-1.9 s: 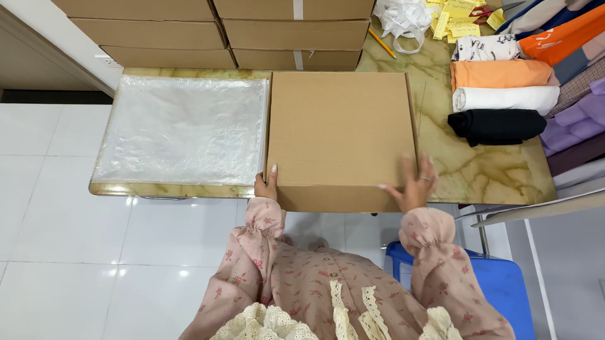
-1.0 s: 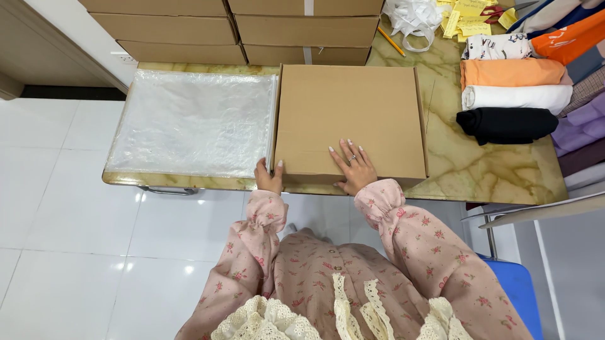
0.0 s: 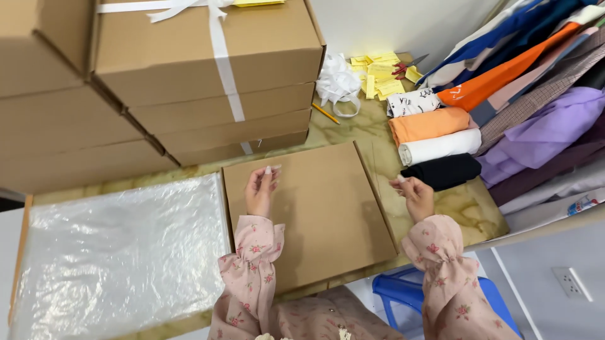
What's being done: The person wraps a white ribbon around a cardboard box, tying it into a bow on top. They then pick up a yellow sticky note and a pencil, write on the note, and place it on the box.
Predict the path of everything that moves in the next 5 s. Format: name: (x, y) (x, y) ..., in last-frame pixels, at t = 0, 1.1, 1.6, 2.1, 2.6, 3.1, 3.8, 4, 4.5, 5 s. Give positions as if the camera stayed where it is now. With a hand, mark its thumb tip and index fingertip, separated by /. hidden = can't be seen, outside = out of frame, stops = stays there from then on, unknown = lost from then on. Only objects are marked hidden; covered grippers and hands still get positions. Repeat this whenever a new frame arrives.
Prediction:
white ribbon: (346, 106) (349, 105) (378, 109) (378, 146) (376, 154) (333, 201) (309, 316) outside (343, 334) (345, 301)
left hand: (270, 170)/(271, 168) (354, 146)/(343, 148) (348, 99)/(356, 119) (337, 98)/(339, 101) (380, 154)/(380, 166) (320, 169)/(326, 170) (274, 310)/(275, 317) outside (297, 332)/(287, 312) (272, 306)/(273, 303)
right hand: (401, 178)/(405, 194) (353, 107)/(357, 106) (397, 116)/(393, 113) (409, 161)/(413, 158) (374, 164)/(370, 137) (359, 196)/(360, 194) (363, 271)/(365, 266) (357, 286)/(363, 289) (367, 314)/(365, 314) (399, 275)/(403, 282)

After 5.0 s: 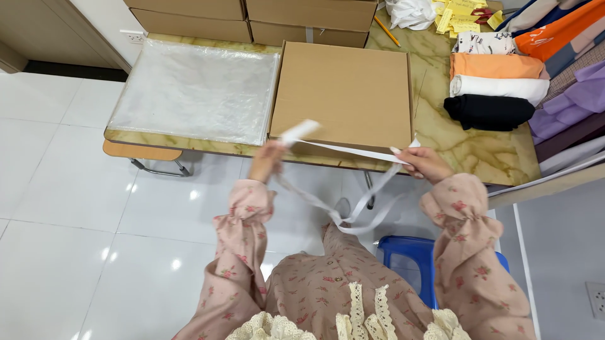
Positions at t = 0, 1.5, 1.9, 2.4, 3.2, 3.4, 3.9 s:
white ribbon: (342, 151) (331, 153) (341, 148) (332, 191) (349, 157) (344, 157) (341, 152)
left hand: (283, 144)/(284, 145) (234, 135)/(240, 136) (276, 136)/(279, 140) (291, 142)/(294, 148) (300, 142)/(299, 147) (266, 158)/(264, 154) (191, 131)/(188, 142)
right hand: (398, 153)/(399, 161) (386, 170)/(384, 171) (403, 154)/(406, 154) (383, 196)/(388, 200) (409, 146)/(414, 151) (429, 165)/(435, 157) (495, 129)/(504, 143)

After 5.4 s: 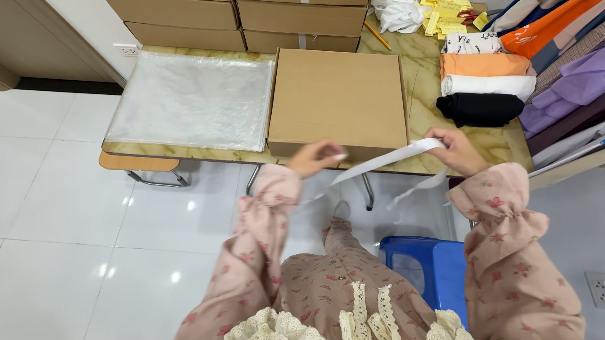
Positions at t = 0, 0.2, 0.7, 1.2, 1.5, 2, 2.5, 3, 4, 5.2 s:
white ribbon: (383, 161) (393, 161) (366, 148) (360, 166) (352, 161) (346, 154) (345, 108) (344, 98) (338, 114) (335, 120)
left hand: (343, 158)/(343, 149) (383, 158)/(388, 151) (280, 144)/(280, 150) (360, 164)/(359, 173) (312, 156)/(313, 159) (277, 154)/(274, 156) (273, 98)/(268, 103) (276, 90)/(272, 94) (269, 104)/(268, 114) (263, 111)/(260, 115)
right hand: (423, 146)/(420, 144) (402, 157)/(397, 152) (458, 150)/(457, 154) (360, 156)/(349, 155) (393, 164)/(395, 168) (421, 153)/(421, 156) (419, 113)/(423, 113) (416, 99)/(415, 104) (406, 113)/(403, 122) (406, 125)/(408, 127)

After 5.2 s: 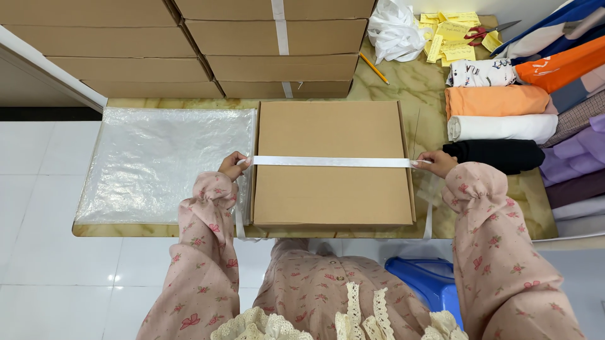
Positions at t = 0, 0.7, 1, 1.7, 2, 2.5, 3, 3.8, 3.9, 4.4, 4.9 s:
brown cardboard box: (332, 163) (332, 163) (337, 164) (348, 158) (345, 134) (336, 105) (334, 99) (333, 88) (332, 89) (334, 93) (335, 94)
white ribbon: (332, 161) (333, 164) (335, 157) (337, 121) (417, 178) (375, 155) (321, 143) (327, 139) (326, 139) (333, 138) (333, 137)
left hand: (252, 157)/(249, 160) (256, 165)/(257, 169) (256, 164)/(257, 168) (237, 172)/(237, 179) (240, 144)/(246, 147) (268, 135)/(271, 135) (317, 134)/(319, 135) (327, 133)/(333, 136) (328, 133)/(334, 137) (334, 134)/(339, 135) (335, 136)/(340, 137)
right hand: (411, 163)/(414, 164) (407, 172)/(407, 177) (410, 170)/(409, 170) (427, 158)/(422, 155) (430, 151)/(423, 154) (382, 139)/(377, 136) (366, 131)/(362, 130) (355, 128)/(353, 128) (353, 127)/(353, 126) (339, 128)/(339, 130) (339, 129)/(337, 131)

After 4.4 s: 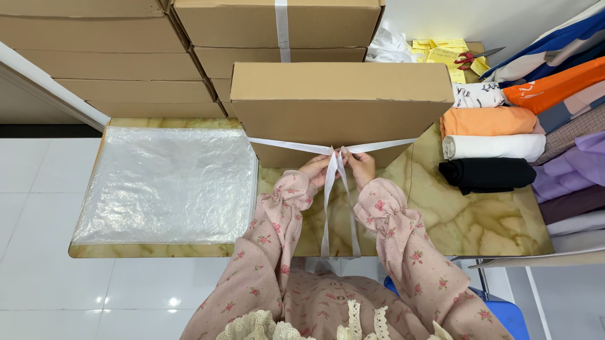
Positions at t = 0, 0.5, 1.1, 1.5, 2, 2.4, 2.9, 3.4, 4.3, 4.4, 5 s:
brown cardboard box: (339, 113) (339, 114) (336, 111) (333, 111) (326, 111) (329, 110) (334, 111) stops
left hand: (336, 151)/(341, 152) (337, 153)/(342, 153) (332, 148)/(336, 153) (333, 147)/(336, 149) (330, 147)/(332, 149) (329, 144)/(331, 148) (330, 146)/(332, 150) (334, 146)/(328, 152) (331, 147)/(327, 150) (331, 145)/(327, 151) (328, 165)/(329, 156)
right hand: (341, 146)/(341, 147) (341, 146)/(339, 148) (324, 173)/(326, 169) (343, 205)/(342, 203) (389, 221)/(388, 210) (343, 157)/(341, 149) (332, 154)/(334, 156) (339, 152)/(342, 151) (339, 151)/(340, 151) stops

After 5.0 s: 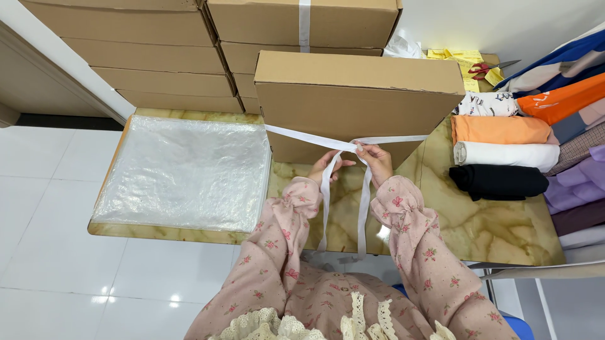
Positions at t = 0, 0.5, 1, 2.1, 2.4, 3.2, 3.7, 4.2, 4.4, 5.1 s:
white ribbon: (348, 147) (345, 145) (347, 143) (349, 128) (350, 127) (351, 128) (351, 126) (351, 126) (349, 126) (353, 131)
left hand: (342, 157)/(343, 150) (335, 145)/(341, 154) (341, 133)/(350, 134) (366, 59)/(373, 63) (367, 61)/(372, 63) (356, 68)/(354, 64) (360, 68)/(358, 67) (358, 67)/(363, 57) (358, 69)/(360, 58) (363, 106)/(359, 65)
right hand: (354, 146)/(354, 147) (354, 144)/(355, 146) (351, 151)/(350, 149) (347, 157)/(351, 158) (347, 152)/(346, 152) (347, 148)/(349, 147) (346, 151)/(348, 148) (348, 152)/(349, 145) stops

